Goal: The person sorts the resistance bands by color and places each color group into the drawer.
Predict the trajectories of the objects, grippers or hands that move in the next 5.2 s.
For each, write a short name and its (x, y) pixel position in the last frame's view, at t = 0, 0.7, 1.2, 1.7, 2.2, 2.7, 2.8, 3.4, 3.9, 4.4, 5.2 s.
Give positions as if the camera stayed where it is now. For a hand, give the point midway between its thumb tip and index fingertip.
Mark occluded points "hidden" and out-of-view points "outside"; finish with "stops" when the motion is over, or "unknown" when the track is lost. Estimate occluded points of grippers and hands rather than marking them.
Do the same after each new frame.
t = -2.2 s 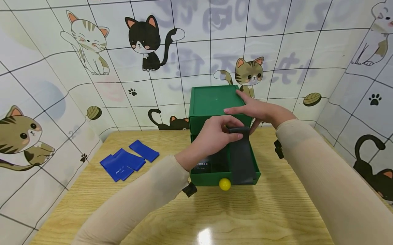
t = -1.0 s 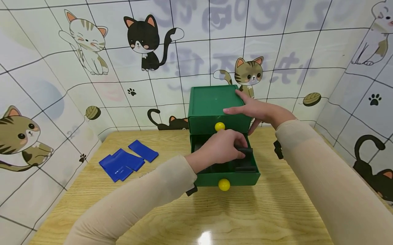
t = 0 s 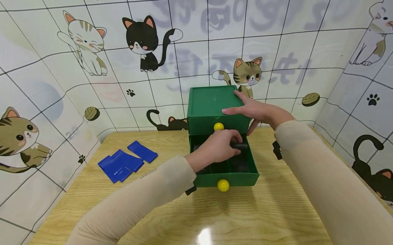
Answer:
green drawer with yellow knob: (223, 174) (223, 174) (223, 174) (223, 174) (223, 174) (223, 174) (224, 174) (221, 168) (219, 144) stops
left hand: (244, 148) (240, 148) (225, 144) (193, 142) (215, 185) (225, 185) (225, 185) (224, 180) (221, 149) (220, 159) (224, 177)

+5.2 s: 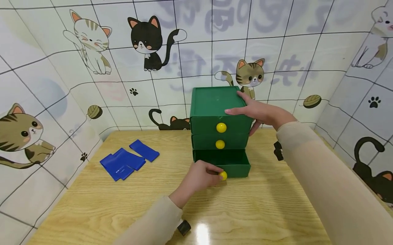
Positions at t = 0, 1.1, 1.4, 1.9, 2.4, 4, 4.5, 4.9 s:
green drawer with yellow knob: (222, 164) (224, 178) stops
blue resistance band with white print: (117, 167) (117, 167) (117, 167) (117, 167) (117, 167) (116, 171) (105, 153) (120, 151)
left hand: (226, 177) (204, 182) (148, 143) (104, 146) (102, 155) (104, 165) (98, 145) (111, 136)

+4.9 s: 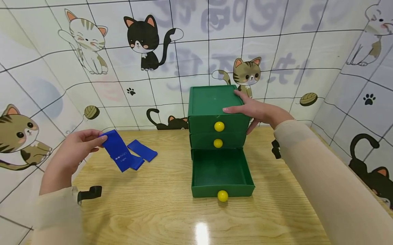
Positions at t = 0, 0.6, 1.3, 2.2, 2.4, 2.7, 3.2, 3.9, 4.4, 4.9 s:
blue resistance band with white print: (118, 150) (154, 156) (199, 178) (200, 173) (199, 171) stops
left hand: (109, 136) (152, 140) (199, 156) (203, 153) (203, 153) (202, 153) (199, 150) (142, 128) (117, 138) (113, 148)

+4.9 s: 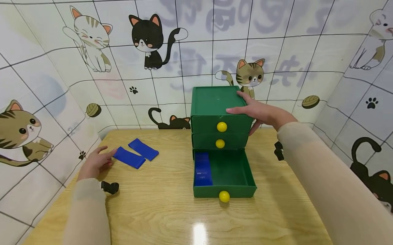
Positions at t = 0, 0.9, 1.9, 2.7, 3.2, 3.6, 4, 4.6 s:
blue resistance band: (129, 158) (128, 157) (135, 139) (178, 146) (213, 167) (220, 175) (219, 173) (218, 170)
left hand: (114, 147) (120, 153) (131, 126) (177, 129) (214, 147) (219, 152) stops

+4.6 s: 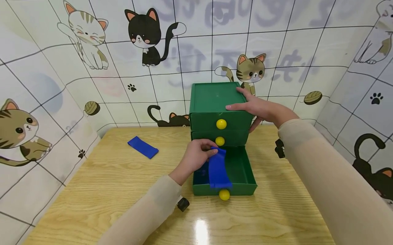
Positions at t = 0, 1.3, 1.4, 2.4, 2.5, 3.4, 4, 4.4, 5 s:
left hand: (220, 150) (221, 155) (220, 156) (222, 155) (223, 156) (206, 145) (150, 129) (133, 134) (134, 141)

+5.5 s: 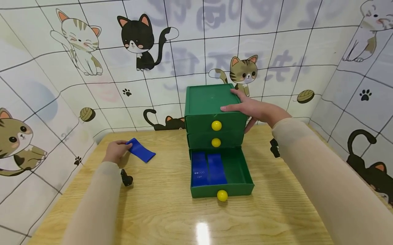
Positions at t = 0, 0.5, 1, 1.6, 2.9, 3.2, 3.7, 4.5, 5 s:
blue resistance band: (141, 150) (134, 143) (136, 134) (148, 128) (204, 150) (226, 162) (239, 173) (236, 165) (237, 168)
left hand: (131, 143) (128, 132) (133, 122) (147, 115) (205, 134) (226, 146) (235, 153) (234, 153) (237, 158)

